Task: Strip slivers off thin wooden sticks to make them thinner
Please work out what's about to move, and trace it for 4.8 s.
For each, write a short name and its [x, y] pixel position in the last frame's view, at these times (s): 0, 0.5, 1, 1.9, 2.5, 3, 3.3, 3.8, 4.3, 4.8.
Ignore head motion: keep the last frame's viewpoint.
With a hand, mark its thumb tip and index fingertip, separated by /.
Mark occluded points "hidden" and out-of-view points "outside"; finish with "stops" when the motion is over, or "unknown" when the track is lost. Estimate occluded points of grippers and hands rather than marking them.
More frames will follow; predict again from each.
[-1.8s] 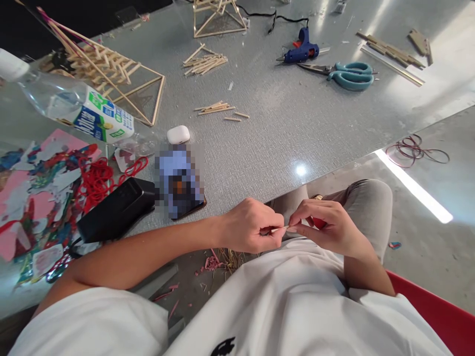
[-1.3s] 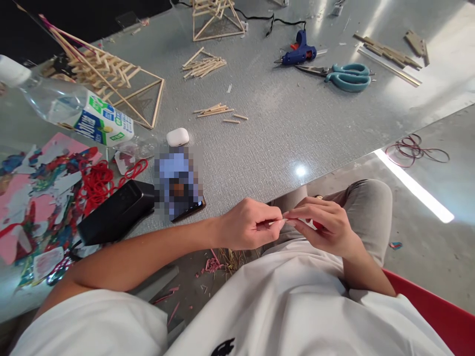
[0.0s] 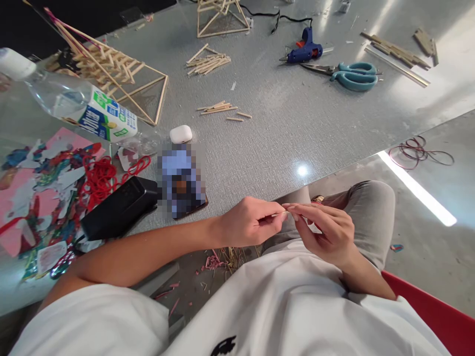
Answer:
left hand: [282, 217]/[274, 230] [278, 211]/[275, 225] [276, 208]/[265, 222] [278, 212]/[267, 224] [278, 212]/[266, 224] [281, 213]/[272, 225] [284, 222]/[276, 232] [282, 220]/[273, 233] [283, 220]/[276, 231] [285, 223]/[277, 233]
right hand: [297, 215]/[287, 211] [295, 210]/[292, 212] [263, 228]/[253, 228] [267, 222]/[258, 224] [266, 224]/[263, 230] [278, 226]/[284, 233] [289, 221]/[294, 228] [294, 223]/[292, 233] [294, 221]/[297, 232] [295, 221]/[290, 231]

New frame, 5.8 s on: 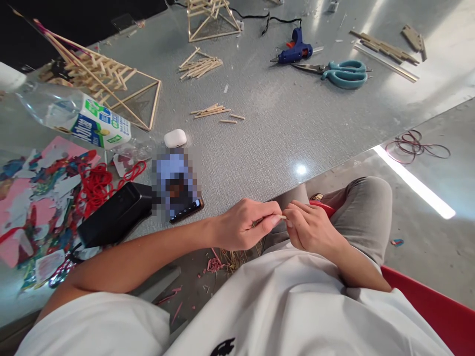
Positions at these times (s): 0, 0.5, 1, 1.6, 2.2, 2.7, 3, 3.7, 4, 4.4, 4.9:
short thin wooden stick: [281, 218] [277, 219] [282, 213] [286, 212] [288, 216] [287, 215] [285, 213] [289, 220] [291, 226] [291, 230] [289, 239]
left hand: [277, 218]/[269, 231] [277, 220]/[260, 229] [278, 217]/[281, 226] [281, 216]/[286, 223] [282, 220]/[286, 222] [281, 220]/[283, 221] [279, 219]/[282, 221] [282, 224]/[283, 228] [283, 227]/[286, 229] [285, 231]/[287, 232] [286, 240]/[280, 240]
right hand: [288, 217]/[283, 227] [286, 217]/[279, 227] [289, 213]/[284, 221] [291, 213]/[288, 217] [294, 219]/[296, 230] [291, 219]/[293, 228] [288, 218]/[292, 226] [295, 219]/[300, 235] [296, 227]/[298, 240] [300, 234]/[295, 244] [296, 240]/[296, 254]

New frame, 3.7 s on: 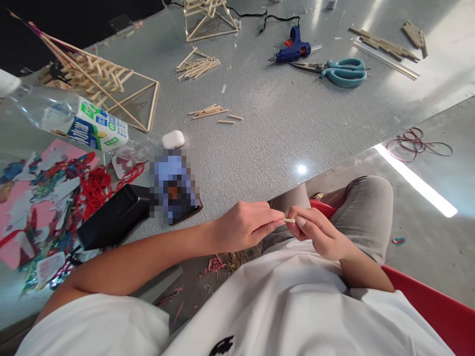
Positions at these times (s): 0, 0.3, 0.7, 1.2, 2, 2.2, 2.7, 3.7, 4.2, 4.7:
short thin wooden stick: [287, 221] [289, 227] [289, 231] [288, 240] [287, 241] [289, 241] [290, 231] [289, 238] [290, 236] [286, 221]
left hand: [280, 225]/[282, 229] [282, 228]/[285, 230] [283, 232]/[286, 233] [285, 241]/[279, 240] [284, 240]/[275, 242] [283, 241]/[279, 243] [282, 231]/[285, 237] [282, 243]/[282, 250] [282, 238]/[294, 240] [281, 224]/[290, 225]
right hand: [293, 220]/[299, 236] [294, 228]/[297, 241] [299, 235]/[294, 245] [295, 241]/[295, 255] [293, 242]/[298, 255] [293, 241]/[298, 255] [300, 234]/[296, 246] [301, 249]/[308, 261] [303, 236]/[307, 247] [273, 222]/[274, 226]

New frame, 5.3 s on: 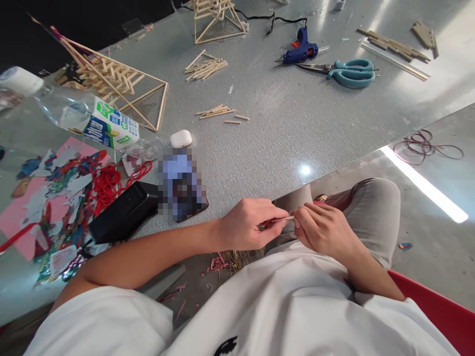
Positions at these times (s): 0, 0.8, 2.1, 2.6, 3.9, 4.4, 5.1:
short thin wooden stick: [286, 219] [286, 226] [289, 219] [289, 225] [292, 227] [294, 237] [293, 239]
left hand: [286, 221]/[290, 225] [279, 227]/[272, 240] [282, 221]/[282, 231] [283, 224]/[283, 233] [289, 230]/[286, 235] [291, 239]/[284, 245] [291, 242]/[281, 248]
right hand: [296, 217]/[296, 227] [288, 229]/[289, 241] [296, 219]/[298, 233] [295, 226]/[300, 238] [298, 228]/[298, 234] [305, 235]/[297, 247] [302, 238]/[306, 253]

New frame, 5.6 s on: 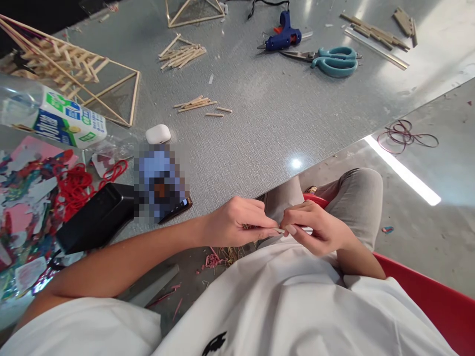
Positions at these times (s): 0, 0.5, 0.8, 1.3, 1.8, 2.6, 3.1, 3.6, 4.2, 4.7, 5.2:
short thin wooden stick: [280, 230] [279, 229] [276, 236] [277, 239] [277, 240] [273, 213] [273, 217] [274, 220] [274, 227] [274, 228] [276, 230]
left hand: [280, 235]/[280, 239] [275, 227]/[260, 240] [273, 235]/[256, 242] [274, 238]/[260, 244] [275, 241]/[262, 245] [273, 209]/[267, 218] [273, 214]/[266, 224] [271, 212]/[262, 227] [275, 221]/[271, 231] [275, 223]/[272, 232] [275, 226]/[275, 237]
right hand: [287, 229]/[288, 240] [283, 229]/[286, 238] [281, 236]/[286, 247] [280, 237]/[285, 249] [279, 239]/[289, 248] [282, 216]/[281, 222] [280, 219]/[282, 229] [279, 221]/[281, 233] [280, 228]/[280, 237] [280, 230]/[278, 238] [281, 233]/[276, 241]

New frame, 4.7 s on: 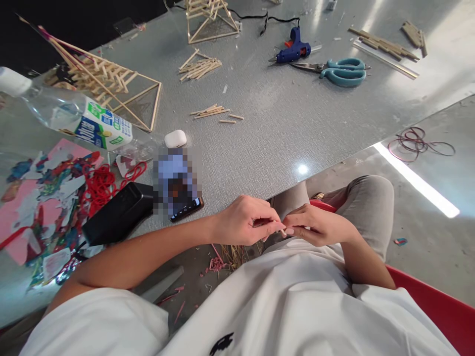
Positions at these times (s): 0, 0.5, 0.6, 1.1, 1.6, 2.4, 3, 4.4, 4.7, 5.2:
short thin wooden stick: [282, 231] [284, 233] [283, 234] [285, 231] [287, 225] [283, 209] [281, 210] [278, 226] [279, 227] [278, 223]
left hand: [283, 226]/[280, 235] [284, 229]/[283, 239] [284, 229]/[282, 239] [283, 227]/[281, 237] [286, 224]/[282, 230] [276, 212]/[280, 216] [277, 211]/[276, 222] [276, 230]/[258, 237] [278, 229]/[259, 235] [274, 227]/[263, 236]
right hand: [288, 233]/[286, 241] [289, 236]/[284, 244] [288, 236]/[286, 245] [283, 226]/[285, 235] [258, 224]/[268, 231] [287, 212]/[281, 215] [288, 210]/[281, 215] [283, 229]/[280, 239] [283, 228]/[281, 240] [287, 224]/[285, 232]

